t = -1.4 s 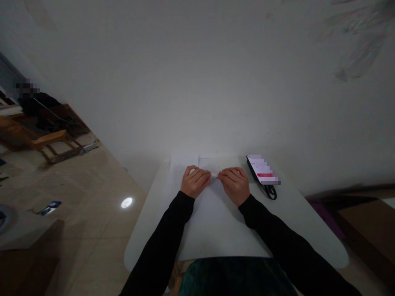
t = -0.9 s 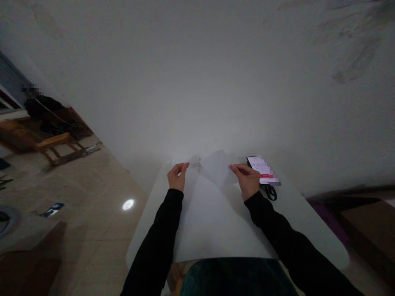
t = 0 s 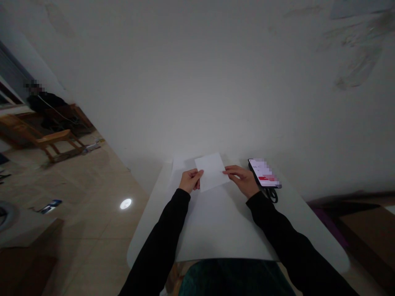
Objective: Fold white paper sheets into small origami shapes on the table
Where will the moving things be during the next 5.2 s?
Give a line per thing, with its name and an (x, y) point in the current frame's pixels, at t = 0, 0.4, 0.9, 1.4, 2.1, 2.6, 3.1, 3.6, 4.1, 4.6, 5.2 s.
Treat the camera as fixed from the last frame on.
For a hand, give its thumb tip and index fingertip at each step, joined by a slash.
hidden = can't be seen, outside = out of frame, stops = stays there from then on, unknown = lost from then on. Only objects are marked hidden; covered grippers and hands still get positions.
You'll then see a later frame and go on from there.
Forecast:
folded white paper sheet: (212, 171) (216, 173) (218, 180) (221, 184) (221, 187) stops
left hand: (204, 171)/(200, 179) (212, 180)/(211, 176) (214, 177)/(212, 173) stops

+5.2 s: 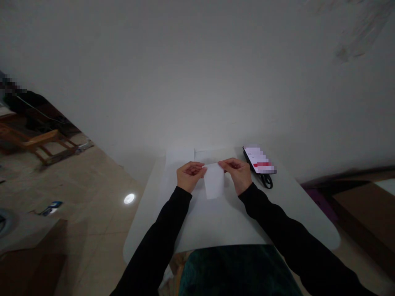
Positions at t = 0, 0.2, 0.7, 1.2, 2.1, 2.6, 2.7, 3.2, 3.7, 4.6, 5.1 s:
folded white paper sheet: (214, 181) (212, 179) (214, 181) (210, 178) (205, 176) (202, 173) (202, 173) (201, 171) (213, 173) (203, 161) (211, 171)
left hand: (207, 169)/(203, 165) (206, 169)/(202, 164) (207, 170)/(207, 166) (204, 168)/(204, 164) (198, 165)/(198, 163) (196, 164)/(195, 162) (196, 164)/(194, 162) (193, 161)/(191, 158) (212, 174)/(216, 164) (180, 162)/(183, 159) (209, 173)/(211, 171)
right hand: (220, 163)/(221, 164) (217, 164)/(218, 165) (216, 167)/(215, 167) (213, 170)/(213, 174) (209, 175)/(210, 179) (208, 177)/(208, 181) (208, 177)/(208, 181) (212, 171)/(212, 176) (218, 168)/(214, 167) (229, 161)/(224, 161) (216, 173)/(211, 171)

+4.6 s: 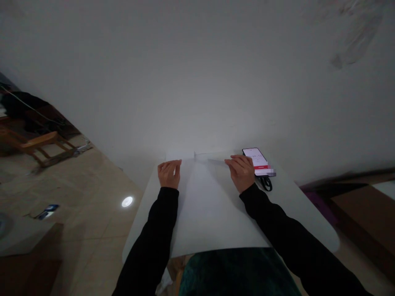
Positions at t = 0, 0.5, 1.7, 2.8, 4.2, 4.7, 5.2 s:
folded white paper sheet: (204, 163) (211, 173) (210, 175) (210, 165) (216, 188) (217, 210) (219, 204)
left hand: (180, 164)/(183, 161) (210, 175)/(211, 173) (208, 177)/(213, 176) (205, 172)/(203, 162) (209, 199)/(207, 196) (201, 216)/(206, 208) (216, 223)/(215, 220)
right hand: (229, 163)/(224, 162) (216, 174)/(211, 172) (215, 178)/(211, 176) (218, 167)/(220, 172) (227, 197)/(219, 196) (236, 224)/(229, 224) (235, 214)/(229, 212)

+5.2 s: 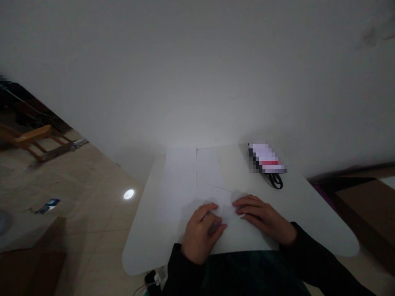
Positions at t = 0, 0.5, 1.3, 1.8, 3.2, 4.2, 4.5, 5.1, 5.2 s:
left hand: (223, 226)/(222, 223) (220, 215)/(220, 223) (223, 217)/(230, 211) (223, 217)/(230, 210) (225, 216)/(226, 217) (226, 215)/(229, 217) (226, 216)/(229, 215) (222, 215)/(229, 216) (216, 212)/(230, 216)
right hand: (244, 217)/(237, 215) (235, 203)/(237, 208) (232, 202)/(236, 207) (231, 201)/(236, 206) (235, 225)/(228, 215) (239, 228)/(230, 216) (236, 232)/(227, 219) (250, 220)/(243, 211) (247, 221)/(240, 212)

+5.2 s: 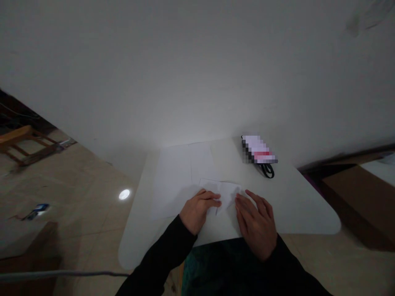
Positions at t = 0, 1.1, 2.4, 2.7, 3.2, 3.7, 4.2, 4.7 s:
folded white paper sheet: (225, 200) (219, 198) (221, 198) (219, 197) (211, 201) (214, 200) stops
left hand: (211, 203)/(224, 206) (211, 208)/(222, 207) (211, 210)/(223, 207) (214, 210)/(223, 207) (188, 205)/(206, 202) (210, 205)/(210, 205) (210, 200)/(206, 203) (211, 201)/(206, 199)
right hand: (240, 209)/(233, 201) (213, 239)/(203, 228) (240, 203)/(234, 195) (225, 224)/(216, 214) (241, 206)/(225, 201) (236, 212)/(221, 207) (233, 216)/(218, 209) (231, 222)/(216, 216)

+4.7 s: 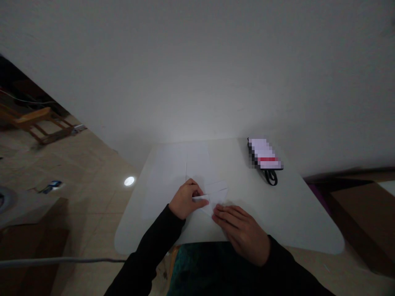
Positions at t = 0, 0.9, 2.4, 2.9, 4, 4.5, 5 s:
folded white paper sheet: (210, 200) (210, 198) (210, 200) (211, 200) (207, 203) (207, 203) (206, 209)
left hand: (208, 203)/(203, 200) (209, 200)/(205, 198) (209, 200)/(207, 196) (207, 199)/(207, 200) (221, 252)/(233, 234) (220, 244)/(222, 223) (200, 226)/(200, 208)
right hand: (225, 227)/(211, 218) (227, 225)/(211, 214) (227, 227)/(210, 211) (222, 211)/(209, 206) (222, 216)/(209, 209) (221, 216)/(208, 208) (225, 216)/(209, 209)

